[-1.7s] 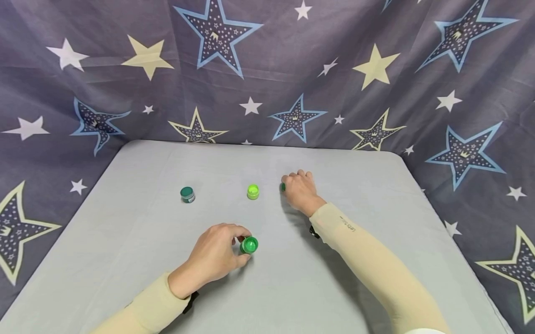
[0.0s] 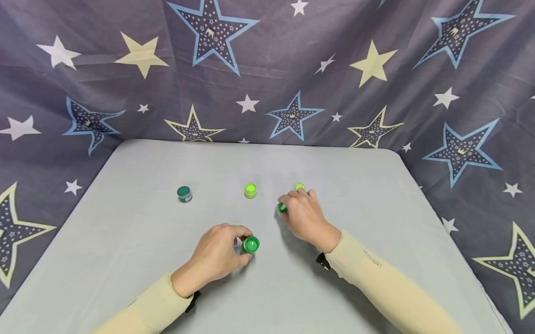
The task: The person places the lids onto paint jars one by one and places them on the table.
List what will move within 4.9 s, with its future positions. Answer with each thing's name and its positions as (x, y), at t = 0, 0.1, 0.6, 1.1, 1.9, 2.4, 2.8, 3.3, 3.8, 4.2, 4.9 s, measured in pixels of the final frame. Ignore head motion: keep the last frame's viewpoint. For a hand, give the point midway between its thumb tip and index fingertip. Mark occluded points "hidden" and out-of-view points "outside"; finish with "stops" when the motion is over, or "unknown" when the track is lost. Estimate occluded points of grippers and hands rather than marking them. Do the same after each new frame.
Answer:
green jar lid: (283, 207) (282, 210) (282, 218) (281, 225) (273, 235) (265, 242) (262, 245) stops
right hand: (273, 208) (273, 211) (272, 219) (271, 225) (263, 237) (256, 244) (252, 247) (251, 249) (253, 250) (258, 251) (254, 244)

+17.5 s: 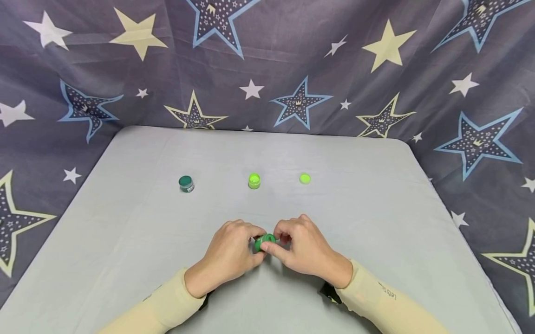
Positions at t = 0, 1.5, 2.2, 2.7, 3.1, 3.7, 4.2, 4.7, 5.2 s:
green paint jar: (258, 245) (260, 244) (259, 244) (259, 244) (259, 244) (259, 244) (259, 242) (256, 236) (246, 225)
green jar lid: (269, 238) (270, 241) (270, 239) (270, 238) (270, 238) (270, 237) (268, 238) (263, 233) (251, 222)
left hand: (260, 246) (260, 245) (260, 246) (261, 245) (260, 245) (260, 243) (259, 242) (255, 237) (244, 227)
right hand: (263, 245) (262, 246) (263, 246) (266, 246) (267, 245) (267, 244) (266, 240) (272, 233) (274, 230)

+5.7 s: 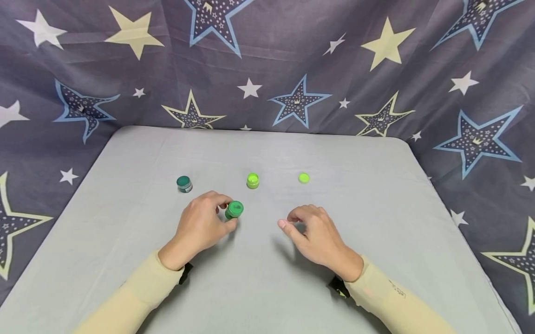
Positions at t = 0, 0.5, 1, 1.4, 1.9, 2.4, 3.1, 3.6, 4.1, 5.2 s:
green paint jar: (230, 213) (220, 205) (209, 200) (208, 201) (208, 205) (212, 205) hidden hidden hidden hidden
green jar lid: (235, 208) (223, 198) (212, 193) (210, 196) (209, 199) (211, 198) hidden hidden hidden hidden
left hand: (229, 213) (218, 203) (208, 199) (205, 202) (203, 206) (211, 199) (228, 188) (236, 183) (241, 178) (247, 182)
right hand: (276, 223) (285, 218) (291, 217) (293, 217) (294, 218) (295, 217) (295, 215) stops

